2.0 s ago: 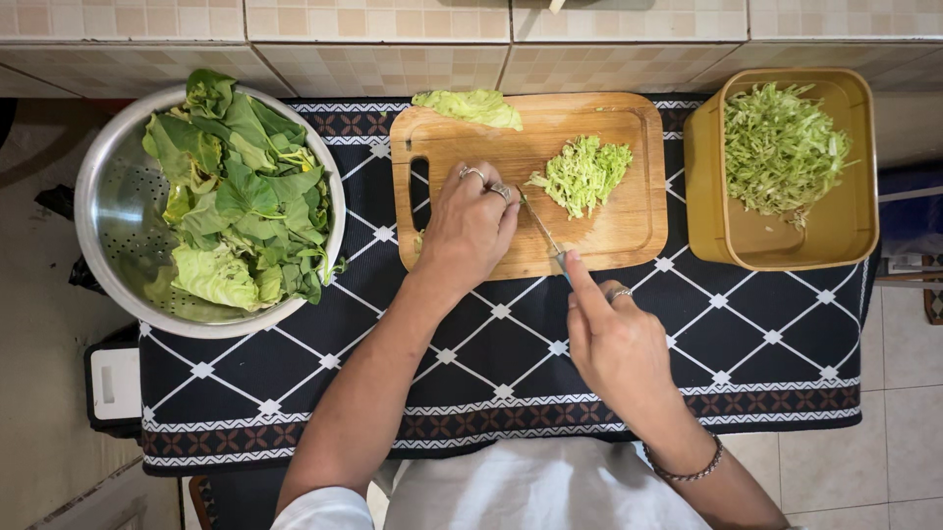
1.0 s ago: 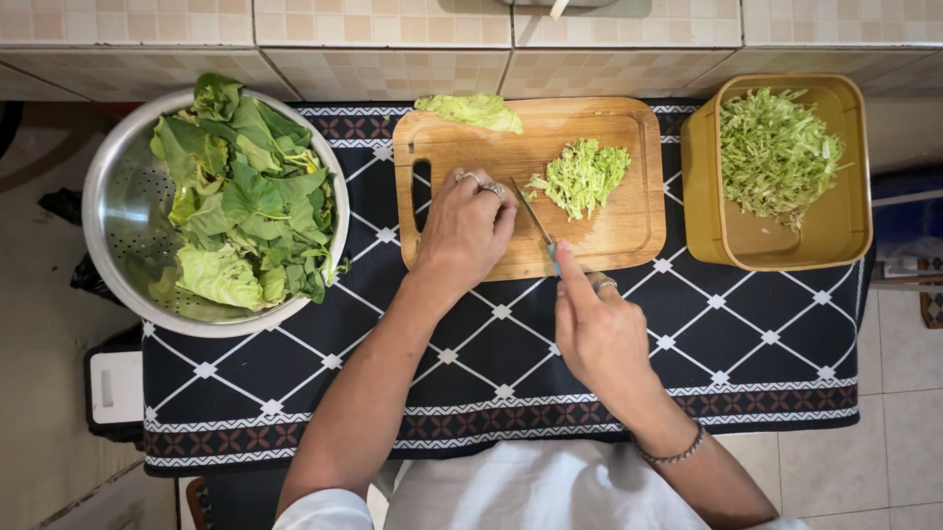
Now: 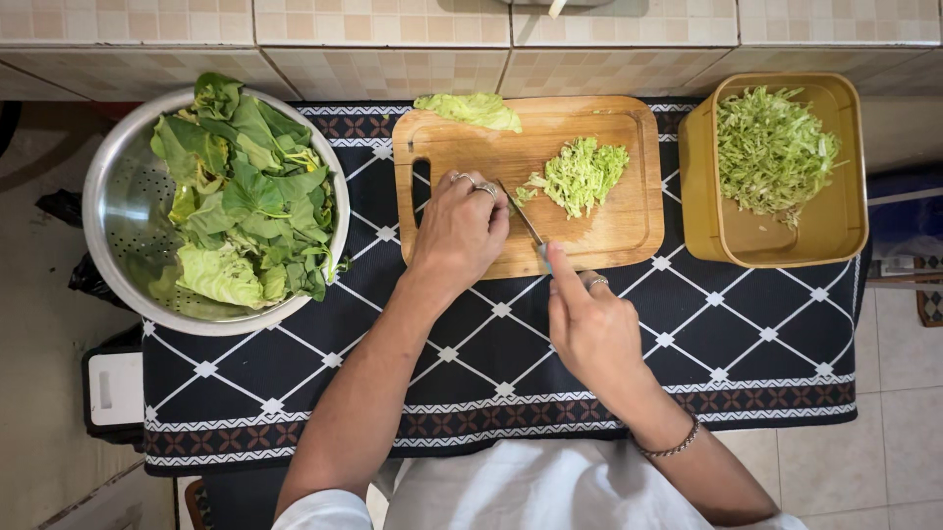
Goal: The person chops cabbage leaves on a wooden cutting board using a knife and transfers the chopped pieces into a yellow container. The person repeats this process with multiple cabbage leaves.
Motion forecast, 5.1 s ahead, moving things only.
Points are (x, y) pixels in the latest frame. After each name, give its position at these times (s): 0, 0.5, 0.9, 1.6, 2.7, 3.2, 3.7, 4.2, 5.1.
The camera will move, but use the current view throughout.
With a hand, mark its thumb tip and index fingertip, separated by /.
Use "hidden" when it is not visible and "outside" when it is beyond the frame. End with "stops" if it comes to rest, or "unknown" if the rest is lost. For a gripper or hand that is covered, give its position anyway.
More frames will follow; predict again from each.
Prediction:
small knife with blue handle: (536, 240) (533, 233) (538, 237) (522, 234) (522, 236) (518, 242) (513, 244) (513, 238) (537, 226)
left hand: (501, 209)/(499, 206) (506, 221)/(497, 211) (490, 208)/(488, 205) (488, 209)/(485, 207) (485, 212)/(482, 208) (479, 211)/(476, 207) (472, 217)/(472, 211) stops
right hand: (555, 290)/(552, 243) (553, 287)/(552, 238) (558, 289)/(558, 245) (543, 288)/(541, 241) (541, 286)/(536, 240) (543, 298)/(537, 250) (536, 293)/(531, 250) (533, 288)/(527, 243) (557, 275)/(558, 230)

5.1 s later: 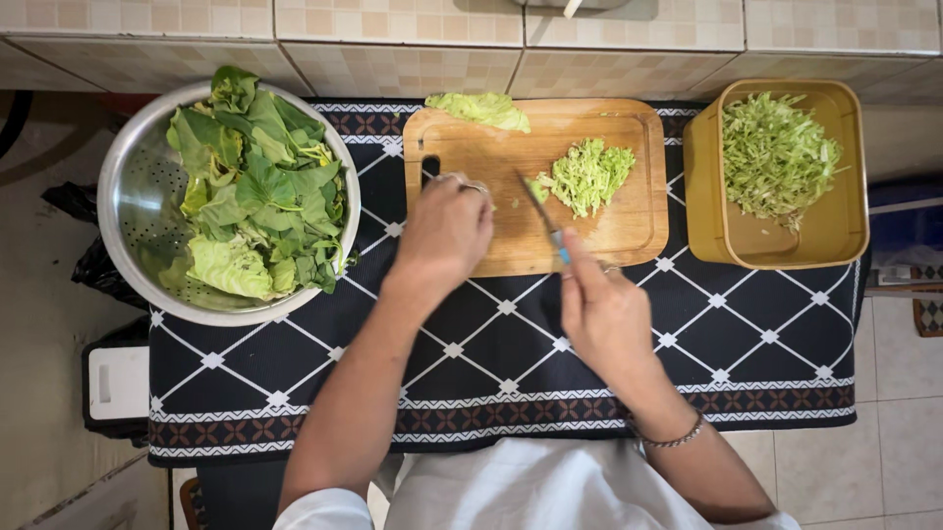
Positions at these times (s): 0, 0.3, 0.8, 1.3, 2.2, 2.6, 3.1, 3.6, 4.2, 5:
small knife with blue handle: (550, 225) (545, 237) (537, 233) (528, 242) (522, 240) (520, 240) (545, 239) (533, 236) (529, 247) (525, 248)
right hand: (568, 274)/(570, 229) (565, 289)/(565, 244) (559, 286)/(553, 243) (553, 299)/(549, 252) (541, 287)/(538, 243) (539, 290)/(536, 245) (566, 292)/(563, 245) (551, 287)/(551, 241) (552, 300)/(549, 256) (547, 303)/(546, 258)

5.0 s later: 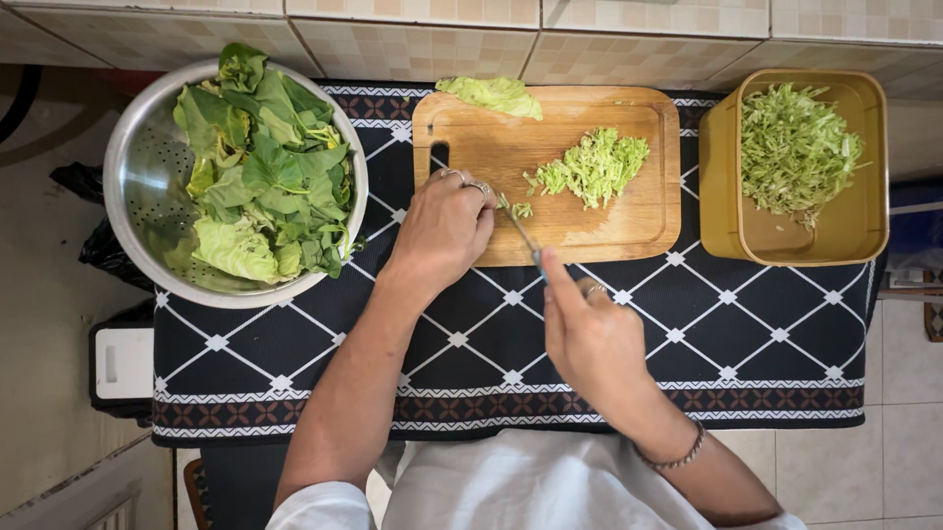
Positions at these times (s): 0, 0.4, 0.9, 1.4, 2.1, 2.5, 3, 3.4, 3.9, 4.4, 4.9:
small knife with blue handle: (528, 241) (527, 240) (552, 215) (527, 236) (524, 238) (519, 237) (518, 241) (516, 241) (550, 225) (527, 228) (525, 230)
right hand: (549, 298)/(549, 252) (548, 294)/(545, 250) (570, 267)/(572, 224) (548, 290)/(545, 245) (549, 293)/(543, 247) (544, 292)/(540, 244) (543, 297)/(540, 250) (539, 296)/(536, 252) (567, 278)/(572, 230) (545, 283)/(546, 234) (546, 286)/(543, 239)

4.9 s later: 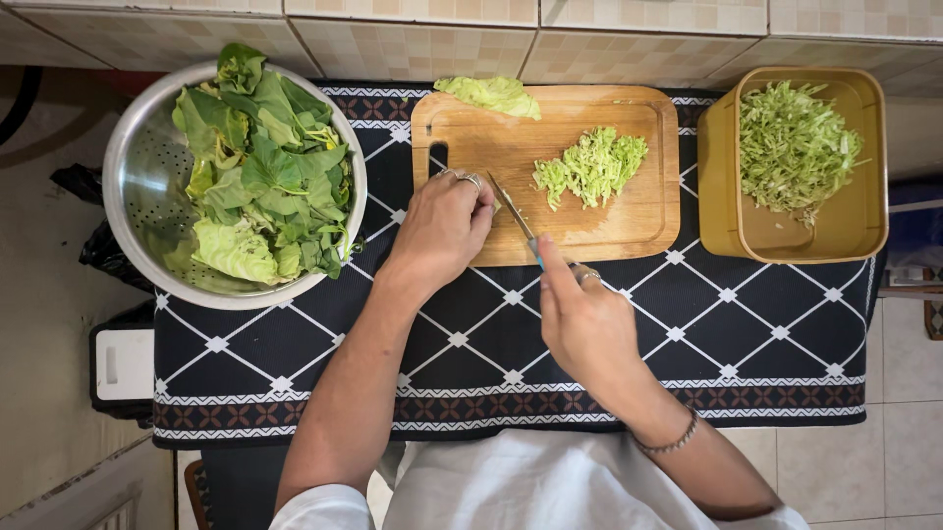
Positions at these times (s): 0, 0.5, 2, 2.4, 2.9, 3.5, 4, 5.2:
small knife with blue handle: (525, 228) (522, 235) (519, 239) (518, 229) (510, 229) (513, 245) (549, 205) (640, 190)
left hand: (487, 205)/(484, 205) (483, 210)/(481, 208) (479, 209)/(474, 209) (480, 212)/(476, 212) (480, 211)/(474, 212) (479, 211)/(474, 212) (490, 198)/(493, 191) (481, 150)/(482, 134)
right hand: (545, 284)/(543, 237) (546, 291)/(541, 244) (543, 295)/(540, 249) (540, 279)/(539, 234) (530, 280)/(530, 232) (535, 298)/(533, 249) (568, 253)/(573, 211) (653, 232)/(661, 204)

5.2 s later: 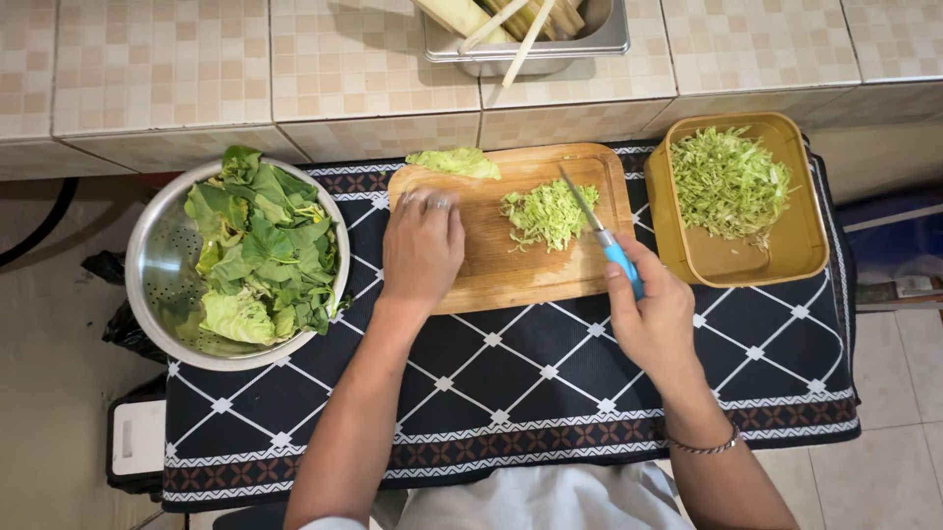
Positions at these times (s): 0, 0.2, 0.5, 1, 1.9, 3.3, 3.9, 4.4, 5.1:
small knife with blue handle: (598, 230) (592, 234) (583, 243) (545, 285) (527, 275) (518, 271) (515, 279) (513, 267) (509, 270)
pale green cabbage leaf: (455, 162) (458, 158) (451, 197) (482, 232) (489, 242) hidden hidden hidden hidden
left hand: (454, 209)/(454, 196) (472, 180)/(481, 162) (474, 220)/(471, 208) (472, 242)/(479, 230) (486, 254)/(480, 252) (482, 246)/(479, 247) (479, 249)/(477, 245) stops
right hand: (614, 265)/(619, 240) (608, 267)/(615, 243) (604, 277)/(608, 252) (567, 316)/(569, 282) (549, 319)/(547, 276) (538, 315)/(534, 271) (538, 324)/(534, 281) (532, 314)/(530, 271) (532, 315)/(528, 275)

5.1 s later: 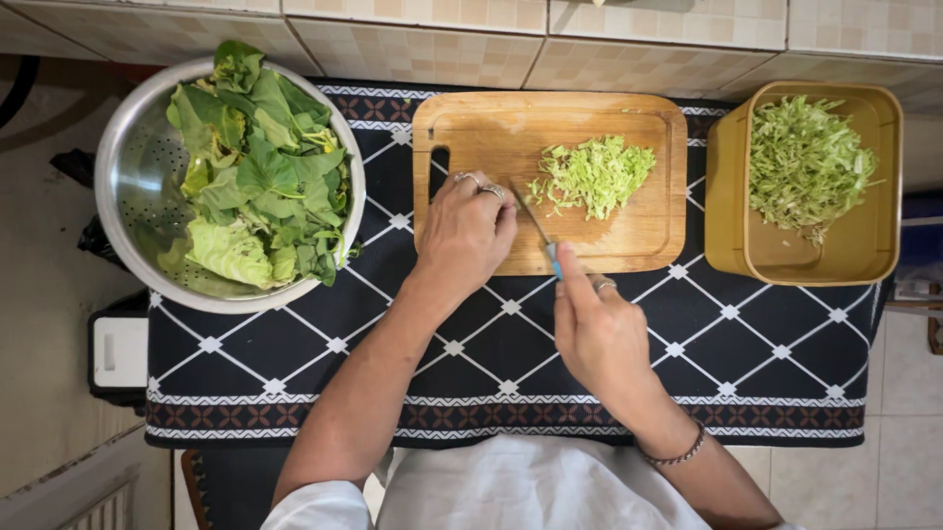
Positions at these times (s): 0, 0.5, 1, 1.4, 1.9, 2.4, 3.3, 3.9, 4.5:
right hand: (562, 290)/(565, 245) (557, 296)/(562, 249) (560, 307)/(559, 259) (558, 304)/(557, 257) (553, 297)/(552, 250) (555, 297)/(556, 252) (569, 310)/(563, 259) (559, 292)/(558, 242) (558, 309)/(554, 261)

